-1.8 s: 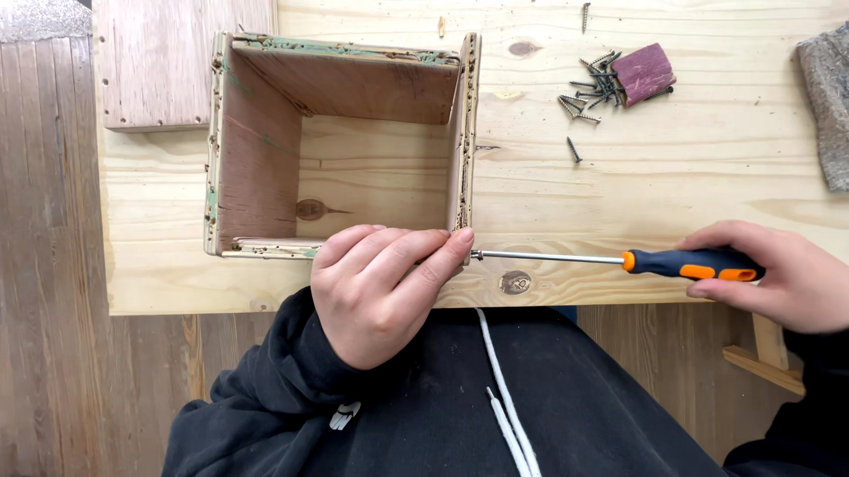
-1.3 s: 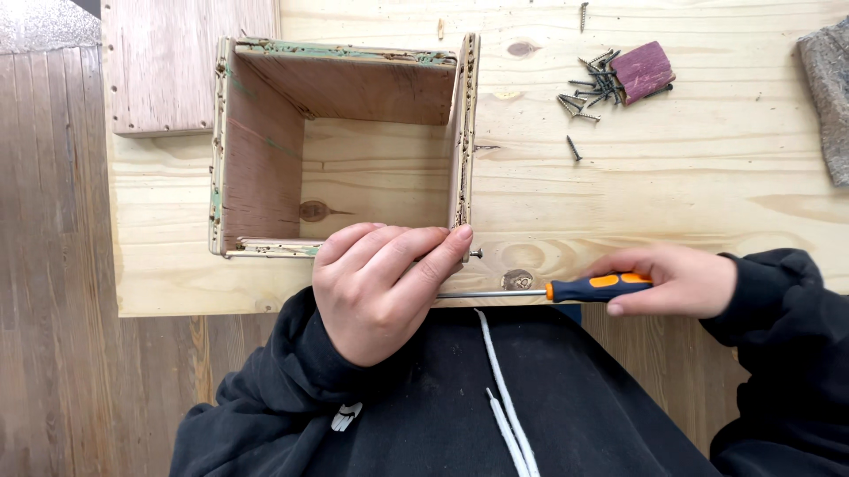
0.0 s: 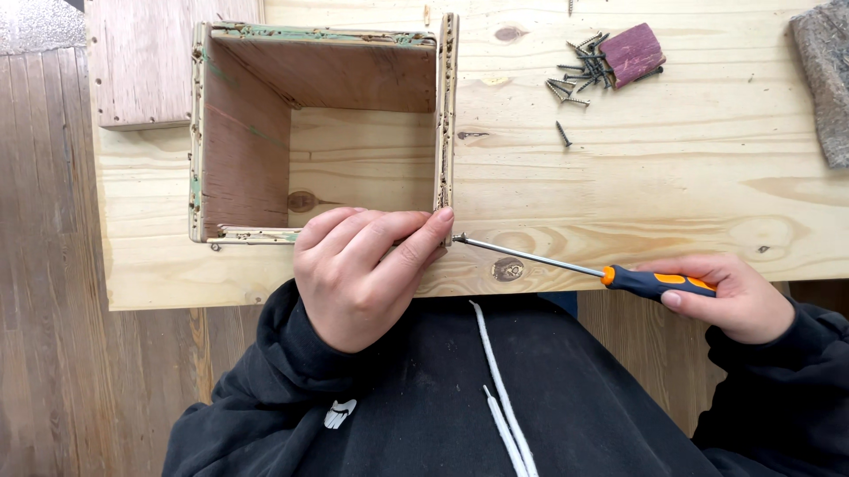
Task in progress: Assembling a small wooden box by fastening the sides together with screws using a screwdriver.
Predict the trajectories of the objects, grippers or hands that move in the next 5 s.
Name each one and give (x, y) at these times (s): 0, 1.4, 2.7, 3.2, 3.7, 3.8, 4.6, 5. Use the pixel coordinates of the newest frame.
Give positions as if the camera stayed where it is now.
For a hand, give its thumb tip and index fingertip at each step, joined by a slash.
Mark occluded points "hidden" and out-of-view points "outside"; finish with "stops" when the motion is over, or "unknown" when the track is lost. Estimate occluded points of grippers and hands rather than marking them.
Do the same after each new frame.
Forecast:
blue and orange screwdriver: (626, 280) (625, 260) (628, 249) (637, 234) (643, 232) (634, 228) (623, 257) (625, 256)
open plywood box: (324, 135) (313, 138) (295, 143) (307, 152) (301, 151) (296, 148) (306, 137) (307, 133)
dark screw: (459, 238) (453, 243) (443, 244) (452, 249) (440, 253) (443, 249) (450, 243) (450, 241)
left hand: (437, 222)/(448, 216) (437, 226)/(443, 221) (426, 227)/(433, 223) (424, 236)/(439, 227) (423, 234)/(434, 226) (424, 232)/(432, 225) (427, 227)/(437, 219) (430, 224)/(439, 218)
right hand: (663, 297)/(634, 272) (665, 206)/(631, 260) (660, 213)/(649, 242) (718, 213)/(694, 197) (720, 244)/(715, 203) (702, 253)/(706, 210) (689, 250)/(661, 233) (674, 275)/(674, 244)

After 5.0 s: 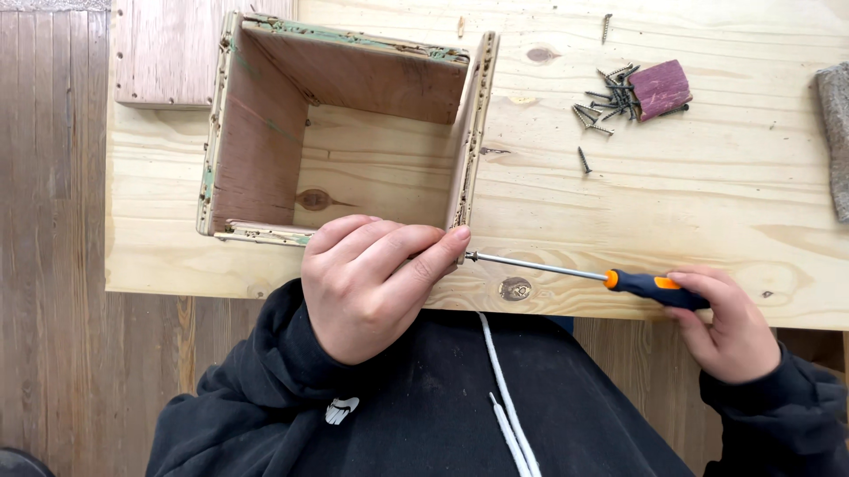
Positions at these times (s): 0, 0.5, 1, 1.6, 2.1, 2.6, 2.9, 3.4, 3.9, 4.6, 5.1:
blue and orange screwdriver: (629, 282) (631, 292) (634, 274) (643, 265) (635, 273) (634, 264) (636, 261) (643, 251) (633, 289) (619, 255) (625, 251)
open plywood box: (342, 135) (340, 141) (328, 149) (329, 146) (326, 148) stops
left hand: (455, 238)/(464, 233) (451, 242)/(464, 233) (447, 243)/(457, 240) (446, 242)/(457, 237) (439, 246)/(452, 243) (441, 247)/(455, 242) (444, 247)/(456, 240) (442, 246)/(456, 240) (445, 251)/(452, 248) (453, 250)/(463, 243) (443, 252)/(458, 244)
right hand: (676, 306)/(679, 276) (677, 281)/(635, 291) (674, 255)/(662, 268) (750, 220)/(699, 237) (659, 298)/(657, 267) (661, 238)/(664, 275) (675, 229)/(665, 257) (719, 209)/(674, 229) (675, 298)/(648, 277) (644, 278)/(669, 244) (653, 280)/(670, 264)

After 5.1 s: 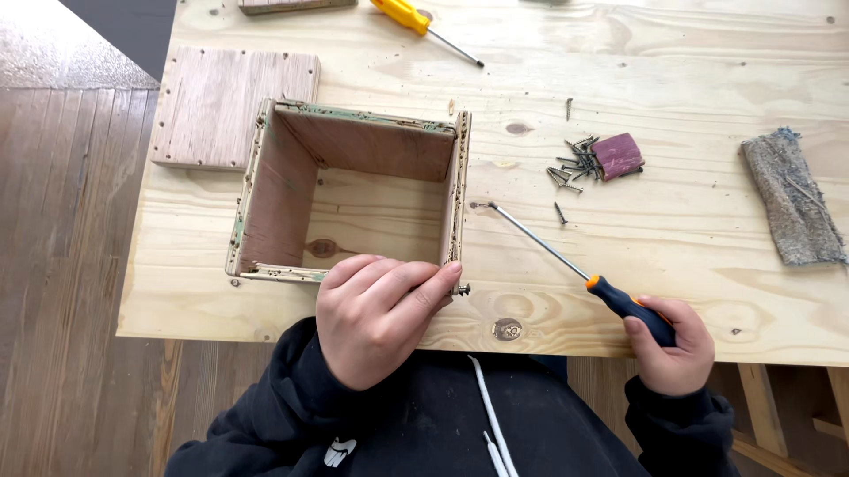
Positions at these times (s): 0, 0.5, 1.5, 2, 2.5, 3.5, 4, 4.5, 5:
blue and orange screwdriver: (604, 291) (553, 281) (502, 239) (502, 239) (502, 239) (569, 287) (616, 349) (615, 345) (639, 307)
open plywood box: (350, 196) (352, 198) (354, 198) (354, 196) (357, 201) (365, 192) (382, 190) (379, 193) (364, 193)
left hand: (444, 275)/(456, 269) (451, 285)/(458, 271) (457, 281)/(471, 232) (454, 295)/(472, 231) (461, 316)/(470, 230) (477, 293)/(471, 233) stops
right hand: (630, 316)/(643, 302) (559, 312)/(566, 271) (469, 296)/(476, 289) (526, 264)/(524, 263) (484, 275)/(487, 286) (592, 313)/(600, 296) (659, 353)/(661, 359) (656, 354)/(662, 353) (729, 295)/(693, 286)

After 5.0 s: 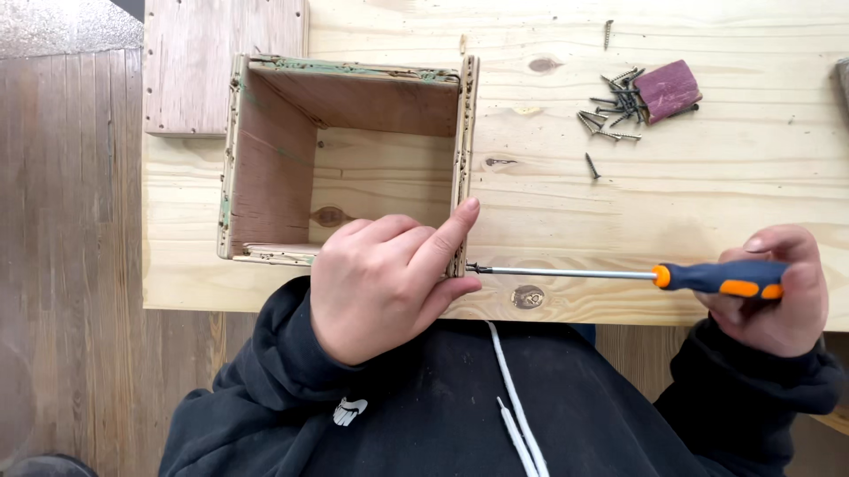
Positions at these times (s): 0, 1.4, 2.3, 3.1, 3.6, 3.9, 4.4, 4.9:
blue and orange screwdriver: (681, 276) (683, 270) (695, 283) (699, 282) (688, 272) (674, 282) (669, 290) (674, 299)
left hand: (483, 277)/(471, 203) (467, 265)/(464, 202) stops
right hand: (798, 264)/(750, 250) (733, 287)/(730, 253) (750, 293)/(761, 266) (808, 322)/(797, 243) (790, 303)/(771, 248) (794, 307)/(740, 254) (776, 311)/(739, 261) (776, 294)/(723, 285)

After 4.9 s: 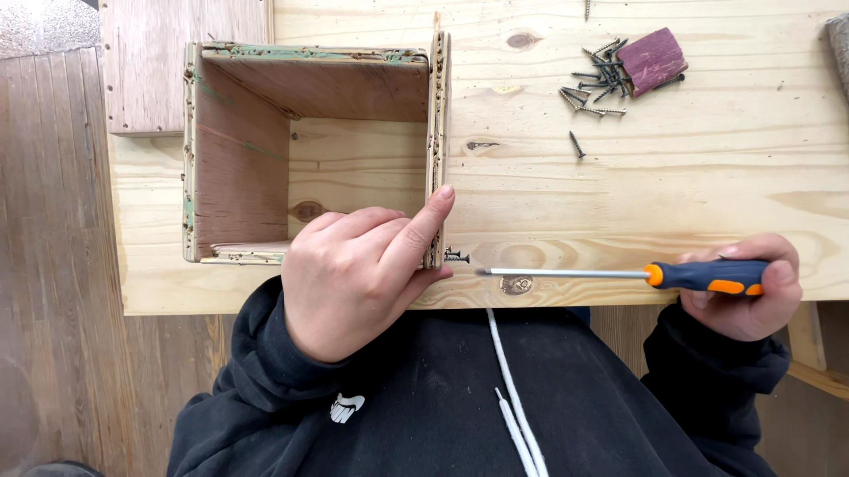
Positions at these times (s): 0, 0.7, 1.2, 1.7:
blue and orange screwdriver: (673, 276) (640, 269) (640, 264) (641, 259)
right hand: (778, 266)/(722, 259) (742, 261)/(700, 256) (721, 286)/(705, 238) (746, 265)/(709, 221)

